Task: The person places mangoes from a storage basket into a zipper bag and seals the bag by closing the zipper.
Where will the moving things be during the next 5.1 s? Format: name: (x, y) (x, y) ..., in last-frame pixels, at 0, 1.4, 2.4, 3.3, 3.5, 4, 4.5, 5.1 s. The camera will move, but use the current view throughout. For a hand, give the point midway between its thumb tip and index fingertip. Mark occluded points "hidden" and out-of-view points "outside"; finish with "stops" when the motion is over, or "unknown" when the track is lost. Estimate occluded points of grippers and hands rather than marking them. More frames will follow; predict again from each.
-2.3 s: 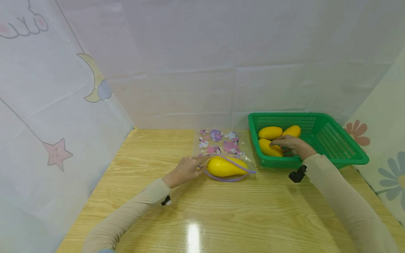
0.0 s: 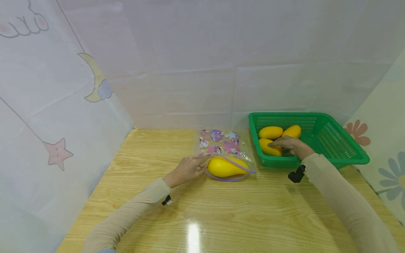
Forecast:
yellow mango: (271, 148) (271, 146) (272, 141) (272, 139) (273, 138) (273, 138) (273, 136) (271, 135)
right hand: (277, 144) (279, 142) (279, 137) (281, 134) (282, 133) stops

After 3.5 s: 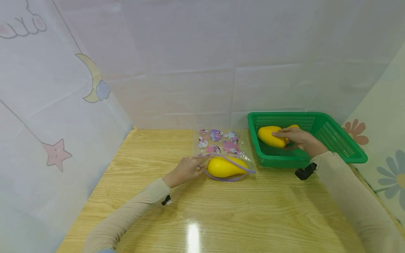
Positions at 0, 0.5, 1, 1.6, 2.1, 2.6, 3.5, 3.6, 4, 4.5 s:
yellow mango: (272, 138) (272, 138) (272, 136) (270, 135) (269, 135) (266, 136) (263, 141) (262, 142) (260, 144) (257, 147)
right hand: (281, 132) (282, 132) (281, 130) (280, 129) (279, 130) (276, 131) (272, 137) (272, 138) (270, 140) (266, 143)

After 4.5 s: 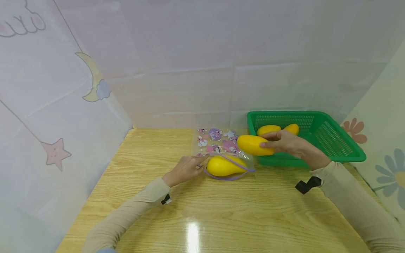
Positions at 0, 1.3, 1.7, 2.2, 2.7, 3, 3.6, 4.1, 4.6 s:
yellow mango: (256, 145) (249, 153) (247, 155) (244, 157) (242, 161) (240, 164) (236, 170) (235, 173) (233, 173)
right hand: (265, 141) (258, 149) (255, 151) (253, 153) (250, 157) (249, 159) (245, 165) (243, 168) (242, 169)

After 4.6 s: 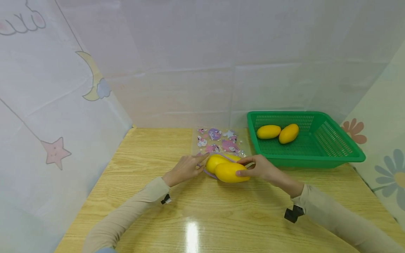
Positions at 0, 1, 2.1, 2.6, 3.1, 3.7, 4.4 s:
yellow mango: (233, 173) (229, 175) (227, 176) (226, 176) (226, 171) (224, 169) (223, 172)
right hand: (241, 169) (237, 168) (238, 167) (237, 169) (237, 167) (233, 166) (232, 174)

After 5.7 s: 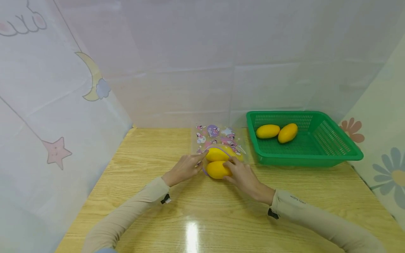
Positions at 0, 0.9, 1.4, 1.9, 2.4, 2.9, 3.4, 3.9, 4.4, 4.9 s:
right hand: (228, 173) (228, 171) (230, 170) (231, 170) (233, 170) (235, 168) (238, 167) (240, 163) (243, 158) (248, 152)

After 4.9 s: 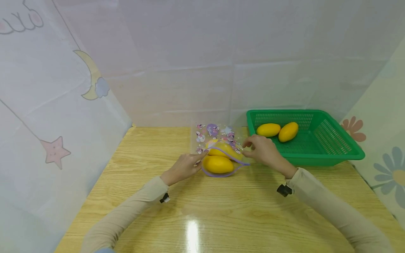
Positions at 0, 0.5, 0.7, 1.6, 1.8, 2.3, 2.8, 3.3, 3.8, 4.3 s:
right hand: (248, 152) (253, 145) (254, 143) (263, 135) (265, 133) (272, 129) (280, 123) (286, 121) (295, 121) (293, 122)

